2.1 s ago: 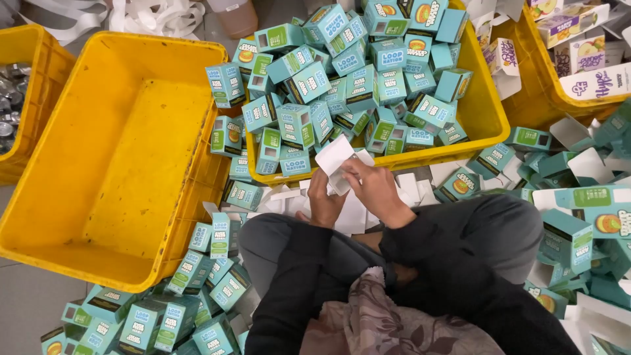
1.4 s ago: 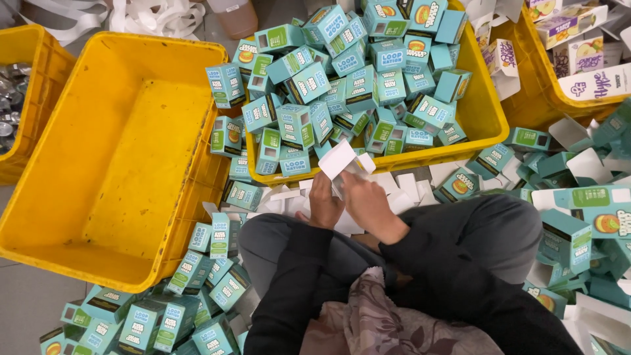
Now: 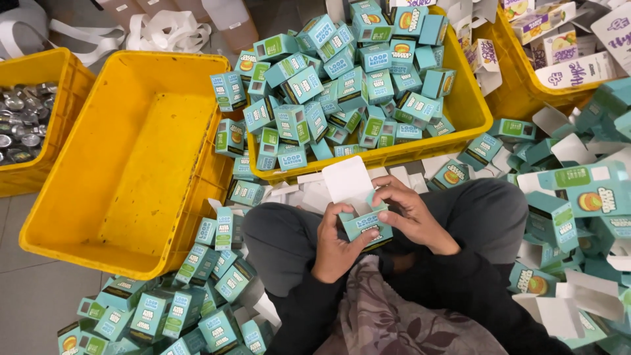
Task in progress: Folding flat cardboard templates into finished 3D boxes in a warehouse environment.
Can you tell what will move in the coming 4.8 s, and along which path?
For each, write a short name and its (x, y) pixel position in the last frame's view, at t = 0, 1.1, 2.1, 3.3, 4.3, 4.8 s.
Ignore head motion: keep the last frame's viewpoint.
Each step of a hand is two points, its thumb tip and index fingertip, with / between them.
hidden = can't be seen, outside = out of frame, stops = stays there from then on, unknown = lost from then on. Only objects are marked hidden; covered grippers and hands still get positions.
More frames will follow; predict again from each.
teal cardboard box: (364, 219) (368, 204) (368, 196) (383, 196) (374, 187) (368, 198)
left hand: (379, 234)/(352, 211) (393, 222)/(340, 171) (388, 210)/(330, 161) (393, 193)/(369, 161) (385, 188)/(363, 164) (376, 194)/(359, 178)
right hand: (380, 212)/(373, 206) (375, 186)/(372, 177) (374, 194)/(367, 174) (378, 185)/(379, 172) (378, 179)/(380, 168) (372, 186)/(366, 176)

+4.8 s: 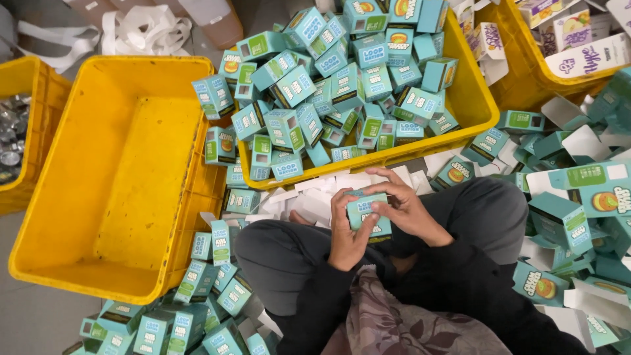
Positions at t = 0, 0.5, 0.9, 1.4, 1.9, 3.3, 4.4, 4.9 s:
teal cardboard box: (369, 214) (395, 155) (412, 108) (407, 121) stops
teal cardboard box: (222, 242) (222, 242) (222, 242) (216, 233) (208, 220) (327, 175) (329, 178) (331, 179)
white cardboard insert: hidden hidden hidden hidden hidden hidden (422, 182) (456, 156)
left hand: (377, 214)/(358, 197) (369, 219)/(337, 194) (299, 234)/(292, 228) (229, 246)/(198, 233) (227, 225)/(197, 215) (342, 191)/(312, 172) stops
right hand: (371, 203)/(365, 193) (405, 152)/(404, 139) (417, 117)/(437, 102) (415, 127)/(442, 106) (415, 130)/(437, 107) (408, 175)/(403, 160) (431, 172)/(418, 162) (491, 158)/(479, 157)

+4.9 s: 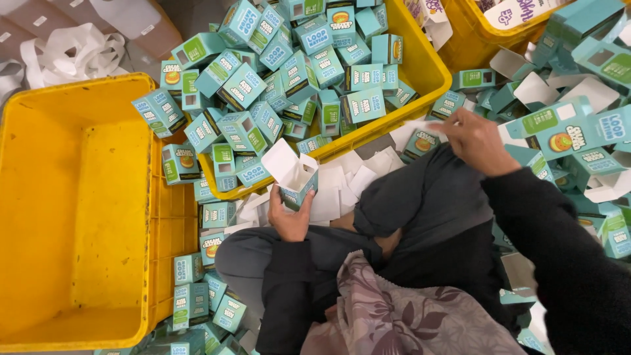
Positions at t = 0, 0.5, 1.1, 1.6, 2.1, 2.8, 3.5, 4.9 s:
teal cardboard box: (296, 179) (295, 180) (294, 180) (293, 178) (299, 174) (285, 153) (267, 159) (267, 160)
white cardboard insert: (412, 131) (445, 162) (445, 159) (444, 158) (444, 157) (296, 149) (263, 154) hidden
left hand: (314, 191)/(278, 180) (314, 192)/(277, 179) (313, 193)/(278, 181) (313, 191)/(276, 180) (310, 186)/(285, 176) (293, 168)/(268, 154) (288, 164)/(256, 159) (283, 165)/(252, 160)
right hand: (445, 127)/(434, 128) (442, 189)/(446, 176) (444, 182)/(449, 172) (450, 171)/(445, 148) (454, 174)/(455, 134) (312, 152)/(292, 159) (273, 151)/(265, 145) (264, 159)/(267, 170)

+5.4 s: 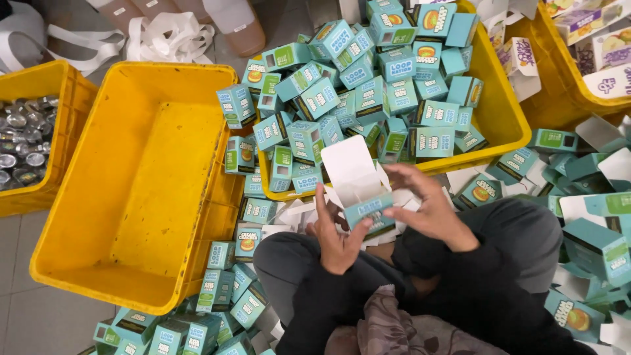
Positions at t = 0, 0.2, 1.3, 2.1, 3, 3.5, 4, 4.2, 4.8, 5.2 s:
teal cardboard box: (365, 205) (371, 212) (369, 214) (371, 214) (384, 214) (376, 212) (380, 209) (383, 213) (377, 208) (375, 206)
left hand: (368, 216)/(312, 183) (380, 230)/(324, 194) (388, 232)/(329, 185) (390, 231)/(325, 188) (402, 236)/(336, 183) (399, 230)/(333, 178) (398, 229)/(339, 176) (401, 231)/(343, 175) (403, 224)/(345, 174) (404, 223)/(360, 180)
right hand: (382, 211)/(385, 167) (383, 221)/(384, 177) (377, 224)/(384, 202) (381, 202)/(371, 193) (377, 212)/(369, 191) (384, 218)/(364, 188) (378, 213)/(374, 188) (376, 212)/(366, 188) (385, 209)/(385, 186) (380, 209)/(385, 194)

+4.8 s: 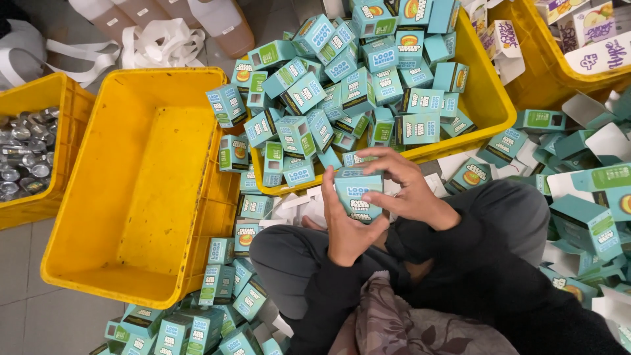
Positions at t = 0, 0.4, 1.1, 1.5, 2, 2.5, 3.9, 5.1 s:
teal cardboard box: (358, 195) (357, 193) (365, 205) (379, 200) (339, 149) stops
teal cardboard box: (589, 117) (589, 117) (589, 117) (589, 117) (589, 117) (600, 108) (312, 177) (294, 193)
left hand: (383, 209)/(324, 164) (385, 209)/(340, 169) (384, 220)/(353, 189) (393, 233)/(340, 183) (310, 201)/(291, 185) (310, 202)/(299, 189) (330, 189)/(295, 175) (321, 191)/(294, 184)
right hand: (364, 195)/(363, 173) (360, 196)/(364, 181) (368, 217)/(369, 179) (384, 203)/(386, 181) (429, 165)/(430, 142) (592, 115)/(594, 101) (410, 191)/(414, 186) (523, 232)/(519, 227)

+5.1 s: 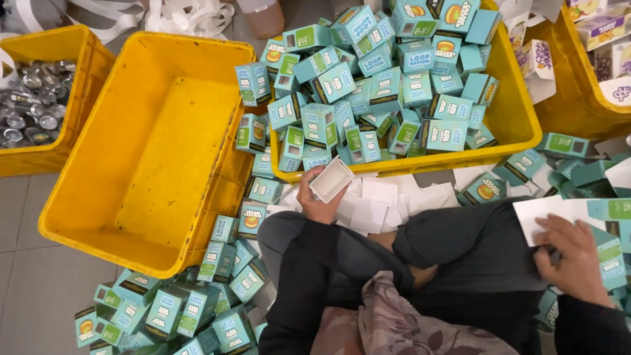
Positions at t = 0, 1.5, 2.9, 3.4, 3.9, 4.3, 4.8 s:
teal cardboard box: (330, 180) (342, 159) (346, 164) (347, 166) (349, 168) (349, 167) (382, 192)
white cardboard insert: (544, 219) (551, 230) hidden hidden hidden hidden hidden
left hand: (348, 183)/(323, 172) (354, 171)/(332, 153) (354, 171)/(341, 159) (348, 170)/(341, 160) (355, 175)/(343, 161) (366, 182)/(340, 159) (377, 200)/(341, 165)
right hand: (544, 253)/(541, 247) (544, 246)/(568, 224) (359, 171)/(348, 171) (352, 178)/(345, 179) (353, 177)/(346, 174) (380, 178)/(372, 166) (391, 199)/(397, 159)

